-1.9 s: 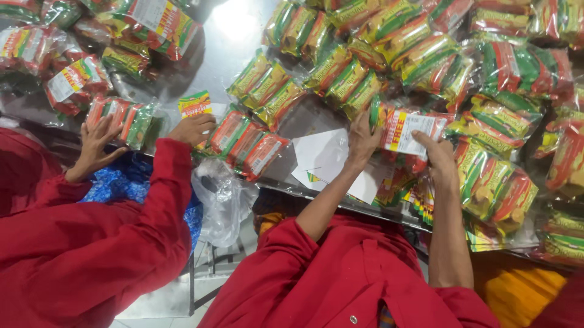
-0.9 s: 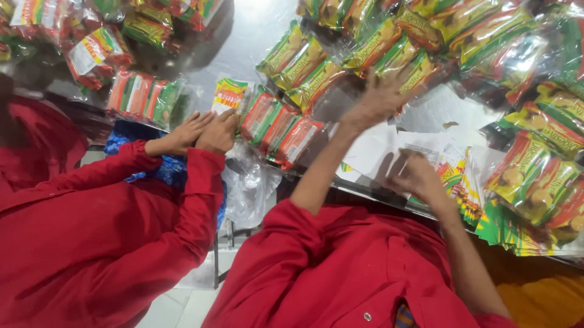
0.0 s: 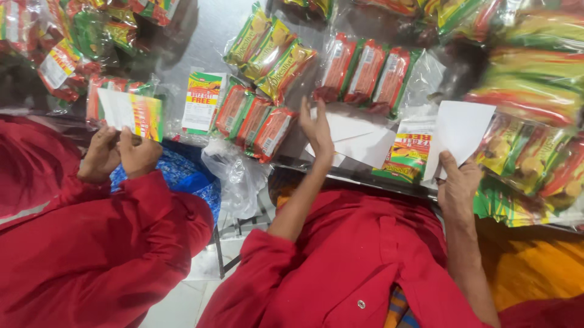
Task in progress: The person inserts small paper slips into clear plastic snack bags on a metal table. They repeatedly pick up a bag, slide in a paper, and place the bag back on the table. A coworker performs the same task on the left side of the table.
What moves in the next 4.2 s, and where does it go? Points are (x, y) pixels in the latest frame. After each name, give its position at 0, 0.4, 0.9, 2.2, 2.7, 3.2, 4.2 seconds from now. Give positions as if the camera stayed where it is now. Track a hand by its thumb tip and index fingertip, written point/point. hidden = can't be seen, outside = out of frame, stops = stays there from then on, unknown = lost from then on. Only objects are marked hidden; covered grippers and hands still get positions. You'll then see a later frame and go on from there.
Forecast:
clear bag of biscuit packs: (365, 73) (365, 73) (365, 73) (365, 73) (377, 69) (383, 70) hidden
clear bag of biscuit packs: hidden (457, 97) (457, 97) (457, 97) (457, 97) (457, 97) (409, 106)
printed promo paper slip: (459, 137) (402, 163) (380, 137) (506, 76) (385, 71) (381, 66) hidden
white backing paper: hidden (435, 144) (430, 111) (406, 145) (406, 145) (406, 145) hidden
left hand: (322, 97)/(313, 91) (373, 136)/(382, 132) (355, 140)/(358, 140) (328, 139)/(328, 131) (361, 50)/(361, 51) (360, 51)/(342, 37) (121, 2)/outside
right hand: (442, 154)/(447, 146) (439, 163)/(438, 159) (441, 127)/(454, 125) (522, 101)/(510, 94) (427, 54)/(414, 54) (413, 51)/(426, 41) (399, 84)/(401, 72)

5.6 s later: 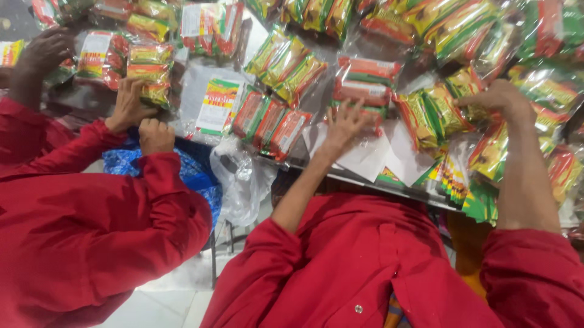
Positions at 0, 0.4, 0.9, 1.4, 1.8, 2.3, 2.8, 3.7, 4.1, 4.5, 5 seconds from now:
clear bag of biscuit packs: (365, 89) (356, 87) (352, 87) stops
clear bag of biscuit packs: (443, 108) (436, 96) (405, 106) stops
printed promo paper slip: hidden hidden hidden hidden hidden (483, 166) (468, 140) (418, 146) (410, 144) (403, 135) (496, 79)
left hand: (357, 137)/(372, 112) (339, 129)/(351, 103) (338, 129)/(342, 106) (377, 145)/(401, 131) (377, 147)/(400, 132) (403, 150)/(414, 142) (391, 155)/(391, 155) (419, 161)/(422, 160) (388, 154)/(391, 154) (399, 164)/(401, 158) (357, 165)/(354, 165)
right hand: (450, 105)/(478, 107) (436, 108)/(477, 90) (435, 163)/(439, 157) (424, 157)/(433, 155) (422, 156)/(431, 153) (539, 159)/(553, 153) (527, 144)/(527, 148) (427, 168)/(434, 161) (470, 147)/(462, 156) (408, 161)/(408, 154) (498, 104)/(495, 105)

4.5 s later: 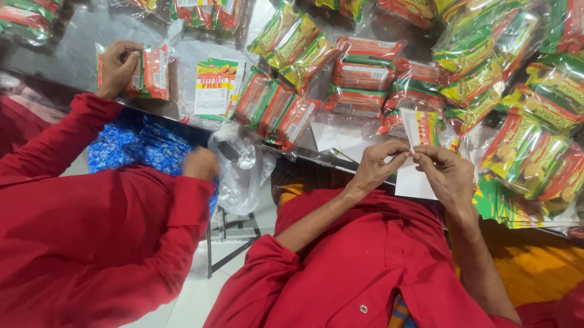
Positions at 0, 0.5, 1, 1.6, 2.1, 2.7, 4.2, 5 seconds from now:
clear bag of biscuit packs: (363, 77) (363, 77) (363, 77) (367, 79) outside outside stops
clear bag of biscuit packs: (415, 96) (415, 96) (415, 96) (415, 96) (414, 100) (421, 105) (336, 79) (336, 79)
clear bag of biscuit packs: hidden hidden hidden hidden (509, 90) (516, 76) (401, 76) (401, 76)
printed promo paper slip: (420, 128) (526, 75) (357, 59) (370, 75) outside outside stops
left hand: (408, 157)/(410, 151) (360, 156)/(357, 155) (361, 88)/(358, 75) (375, 67)/(356, 56) (207, 22)/(218, 23) (430, 93)/(418, 86) (388, 180)/(393, 169) (385, 159)/(385, 150)
right hand: (418, 155)/(417, 147) (518, 100)/(514, 101) (385, 91)/(378, 84) (380, 90)/(394, 72) (438, 114)/(442, 101) (472, 109)/(517, 86) (430, 164)/(432, 158) (462, 159)/(465, 159)

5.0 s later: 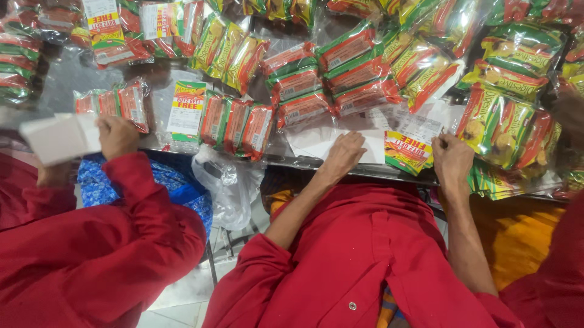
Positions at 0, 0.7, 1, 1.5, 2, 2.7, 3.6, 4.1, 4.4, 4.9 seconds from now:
clear bag of biscuit packs: (358, 68) (358, 68) (358, 68) (358, 68) (358, 68) (360, 63) (183, 45) hidden hidden hidden
printed promo paper slip: (412, 144) (421, 123) (395, 129) (449, 119) (370, 60) (369, 62) hidden hidden hidden hidden
white backing paper: hidden hidden hidden (391, 130) (356, 149) (358, 152) (358, 152) (352, 148) (342, 143) hidden
left hand: (363, 151)/(361, 142) (397, 137)/(400, 139) (402, 140)/(405, 141) (364, 143)/(362, 142) (350, 132)/(347, 122) (353, 52)/(325, 43) (187, 49)/(171, 37) (362, 169)/(374, 150) (320, 149)/(321, 133) (371, 162)/(371, 149)
right hand: (435, 138)/(439, 138) (454, 124)/(459, 110) (406, 147)/(411, 137) (488, 124)/(486, 127) (394, 89)/(387, 82) (366, 54)/(384, 49) (388, 93)/(391, 79) (416, 140)/(434, 117) (406, 154)/(417, 130) (406, 165)/(406, 150)

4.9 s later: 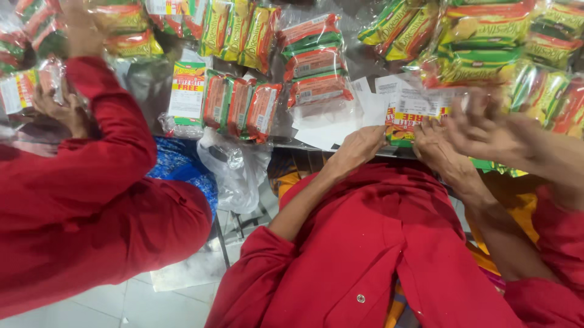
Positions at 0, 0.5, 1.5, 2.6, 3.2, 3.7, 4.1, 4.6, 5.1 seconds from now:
printed promo paper slip: (415, 117) (417, 114) (409, 118) (395, 107) (410, 114) (480, 100) (340, 49) (337, 53) (350, 54)
white backing paper: hidden hidden hidden hidden hidden (417, 125) (421, 149) stops
left hand: (384, 141)/(384, 128) (397, 120)/(393, 114) (386, 127)/(385, 114) (396, 128)/(399, 129) (405, 133)/(404, 133) (387, 134)/(381, 135) (382, 141)/(374, 134) (338, 79)/(304, 61) (344, 65)/(338, 63)
right hand: (420, 143)/(420, 128) (426, 117)/(435, 102) (424, 121)/(427, 118) (405, 136)/(415, 125) (415, 133)/(413, 128) (530, 111)/(522, 103) (386, 77)/(380, 71) (373, 80)/(367, 68) (382, 32)/(387, 27)

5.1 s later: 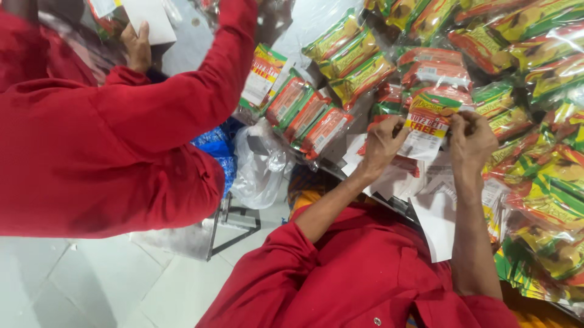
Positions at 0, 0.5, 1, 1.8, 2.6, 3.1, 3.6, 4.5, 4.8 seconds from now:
clear bag of biscuit packs: (394, 128) (394, 128) (407, 133) (405, 165) outside stops
printed promo paper slip: (427, 128) (437, 143) (440, 177) (408, 162) hidden hidden hidden hidden hidden
white backing paper: (438, 220) (438, 220) (438, 220) (438, 220) (438, 220) (438, 220) (451, 228) (404, 189) (394, 181)
left hand: (410, 129)/(406, 124) (411, 144)/(409, 137) (413, 139)/(382, 104) (405, 154)/(389, 143) (314, 50)/(317, 29) (415, 158)/(416, 147) (435, 218)/(444, 204) (375, 199)/(380, 189) (365, 187)/(369, 179)
right hand: (457, 117)/(463, 114) (475, 134)/(476, 133) (463, 167)/(484, 153) (418, 157)/(442, 147) (509, 249)/(522, 237) (482, 178)/(490, 164) (469, 176)/(476, 162) (434, 189)/(442, 174) (424, 184)/(435, 174)

